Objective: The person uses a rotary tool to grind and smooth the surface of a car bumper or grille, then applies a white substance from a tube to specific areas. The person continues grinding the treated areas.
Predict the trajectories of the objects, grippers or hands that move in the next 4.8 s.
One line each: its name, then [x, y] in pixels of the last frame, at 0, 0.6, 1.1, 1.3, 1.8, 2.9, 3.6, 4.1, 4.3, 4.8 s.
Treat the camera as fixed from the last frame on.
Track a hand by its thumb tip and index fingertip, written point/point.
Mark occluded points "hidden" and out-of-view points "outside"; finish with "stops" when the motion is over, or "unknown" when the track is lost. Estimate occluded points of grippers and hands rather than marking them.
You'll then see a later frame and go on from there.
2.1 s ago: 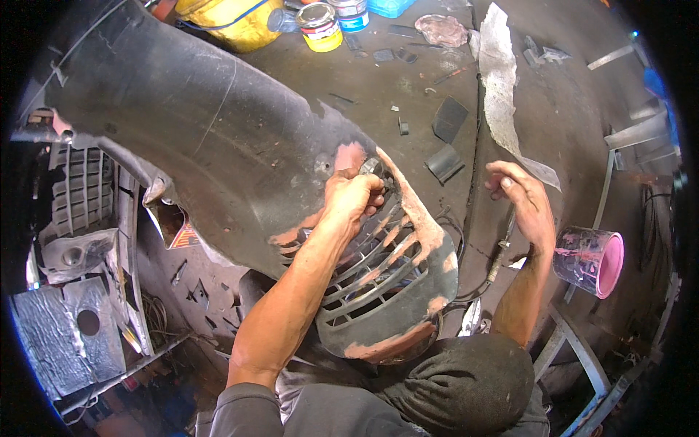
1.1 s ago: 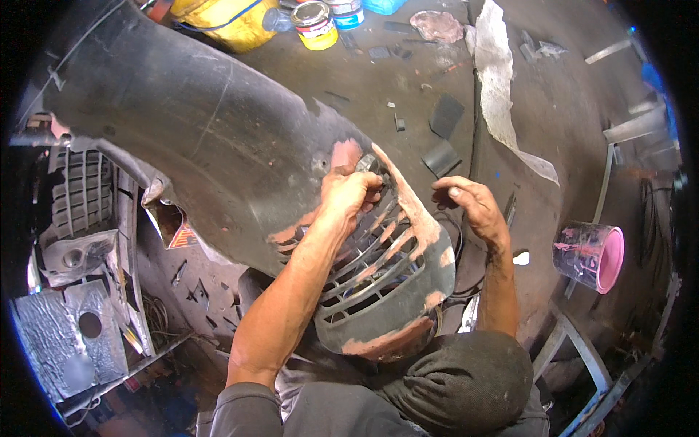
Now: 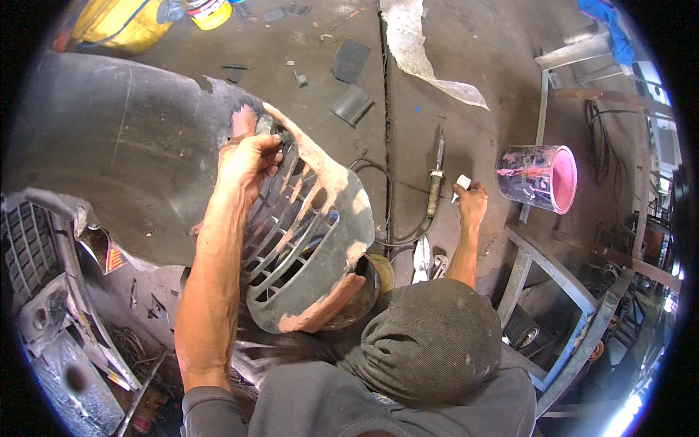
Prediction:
small white glue bottle: [461, 186] [302, 108] [270, 130] [270, 131] [265, 132] [262, 140] [316, 102] [327, 92] [425, 79] [356, 97]
left hand: [275, 138]/[274, 138] [282, 137]/[277, 136] [286, 136]/[281, 136] [285, 136]/[280, 136] [286, 135]/[274, 123] [286, 136]/[276, 124] [279, 132]/[281, 138] [282, 136]/[279, 134] [277, 139]/[271, 129] [275, 139]/[275, 141]
right hand: [457, 184]/[467, 186] [322, 111]/[308, 85] [292, 128]/[278, 110] [291, 129]/[276, 115] [289, 127]/[272, 117] [289, 134]/[267, 123] [342, 102]/[327, 79] [345, 94]/[341, 67] [432, 85]/[441, 65] [360, 98]/[357, 90]

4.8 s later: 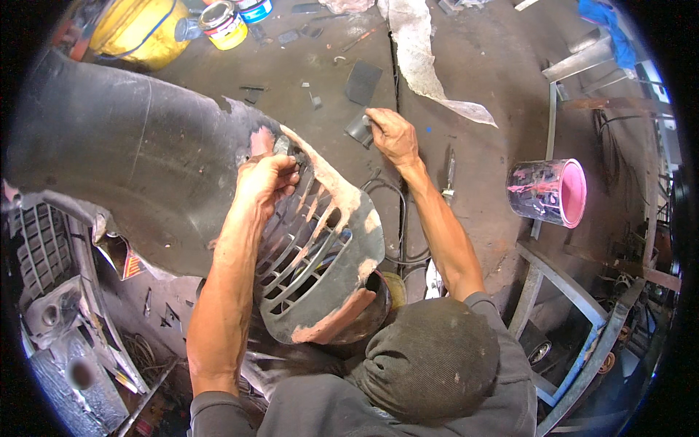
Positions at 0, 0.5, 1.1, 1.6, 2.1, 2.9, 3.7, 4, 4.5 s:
small white glue bottle: [367, 119] [334, 122] [296, 146] [295, 145] [291, 150] [288, 157] [292, 151] stops
right hand: [372, 120]/[369, 112] [350, 121]/[343, 102] [311, 143]/[291, 130] [313, 142]/[293, 127] [310, 146]/[289, 132] [303, 150]/[284, 141] [311, 148]/[289, 135] [311, 148]/[290, 133] [311, 144]/[291, 127]

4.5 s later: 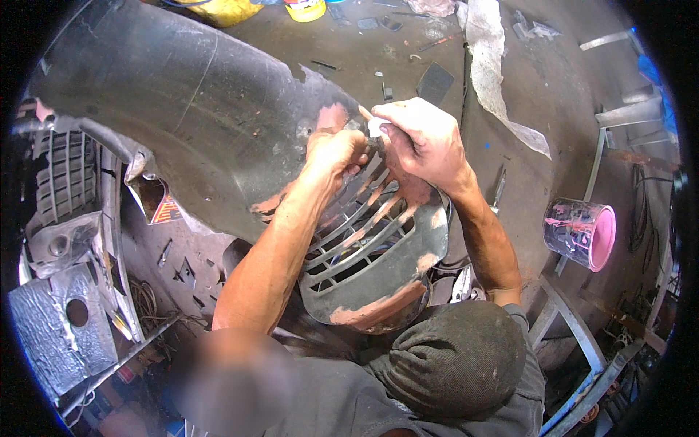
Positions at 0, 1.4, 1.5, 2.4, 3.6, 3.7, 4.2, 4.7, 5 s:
corded soldering iron: [496, 201] [496, 201] [496, 201] [537, 228] [409, 162] [400, 160] [395, 133] [386, 127] [393, 123]
small white glue bottle: [377, 127] [515, 240] stops
right hand: [390, 131]/[377, 109] [526, 237]/[533, 229] [514, 237]/[521, 219] [522, 231]/[523, 218] [430, 174]/[435, 149] [425, 171]/[431, 149] [420, 140]/[428, 131] [414, 150]/[414, 129] [426, 148]/[420, 119]

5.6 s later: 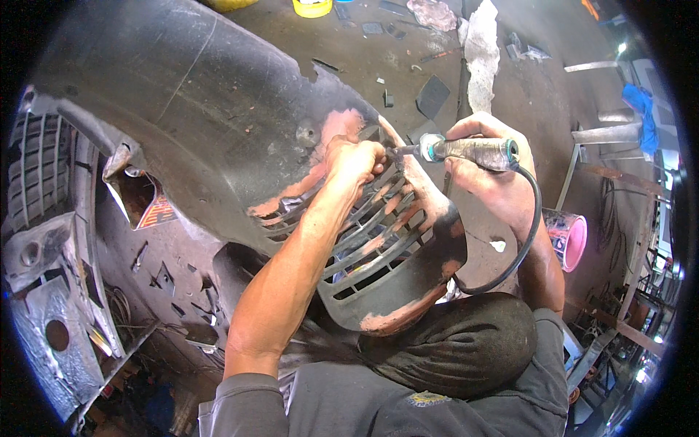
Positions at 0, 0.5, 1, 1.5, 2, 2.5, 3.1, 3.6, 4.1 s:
corded soldering iron: [455, 150] [451, 158] [451, 160] [446, 157] [445, 157] [445, 157] [444, 158] [443, 157] [439, 155]
left hand: [378, 153]/[376, 156] [379, 153]/[378, 156] [380, 154]/[378, 156] [380, 154]/[378, 156] [380, 155]/[379, 157] [382, 154]/[380, 160] [382, 151]/[379, 153] [380, 153]/[380, 157] [382, 157]/[365, 135]
right hand: [453, 166]/[450, 144] [448, 172]/[447, 151] [445, 174]/[446, 152] [446, 175]/[441, 149] [445, 171]/[441, 151] [447, 172]/[441, 152] stops

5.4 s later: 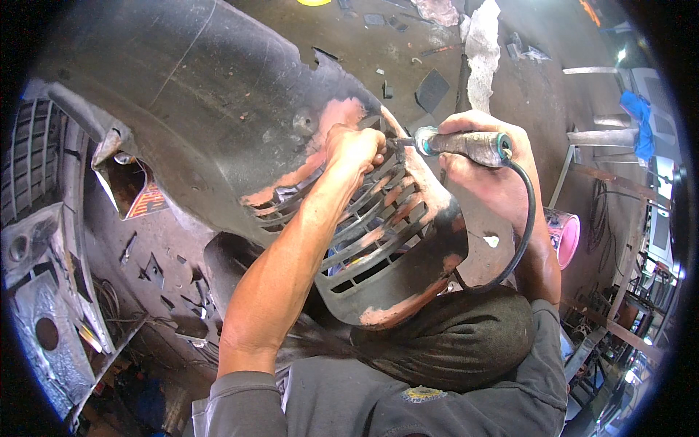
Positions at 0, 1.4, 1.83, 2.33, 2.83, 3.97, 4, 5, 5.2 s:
corded soldering iron: [449, 143] [445, 154] [450, 151] [546, 179] [565, 235] [538, 228] [538, 227] [453, 162] [451, 163]
left hand: [379, 144]/[378, 150] [379, 145]/[377, 147] [380, 143]/[378, 145] [370, 136]/[368, 130] [374, 135]/[363, 108] [370, 136]/[365, 136] [372, 137]/[367, 137] [370, 138]/[361, 129] [377, 142]/[374, 137]
right hand: [449, 160]/[444, 137] [442, 171]/[439, 147] [452, 172]/[446, 144] [544, 210]/[556, 167] [562, 258]/[575, 225] [541, 246]/[546, 218] [541, 245]/[546, 216] [444, 177]/[449, 153] [443, 178]/[449, 154]

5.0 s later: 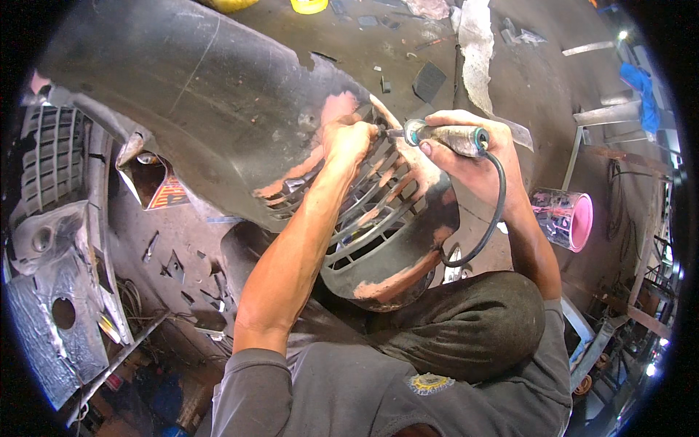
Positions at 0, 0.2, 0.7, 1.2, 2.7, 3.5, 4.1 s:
corded soldering iron: [434, 134] [432, 136] [424, 126] [430, 124] [439, 119] [420, 121] [422, 123]
left hand: [370, 129]/[362, 122] [375, 132]/[372, 128] [370, 130]/[367, 121] [374, 131]/[360, 116] [368, 134]/[344, 119] [373, 133]/[346, 117] [351, 136]/[342, 129]
right hand: [426, 149]/[430, 128] [425, 150]/[430, 128] [412, 137]/[418, 117] [422, 137]/[423, 117] [426, 131]/[431, 111] [409, 133]/[415, 118] [410, 134]/[419, 117]

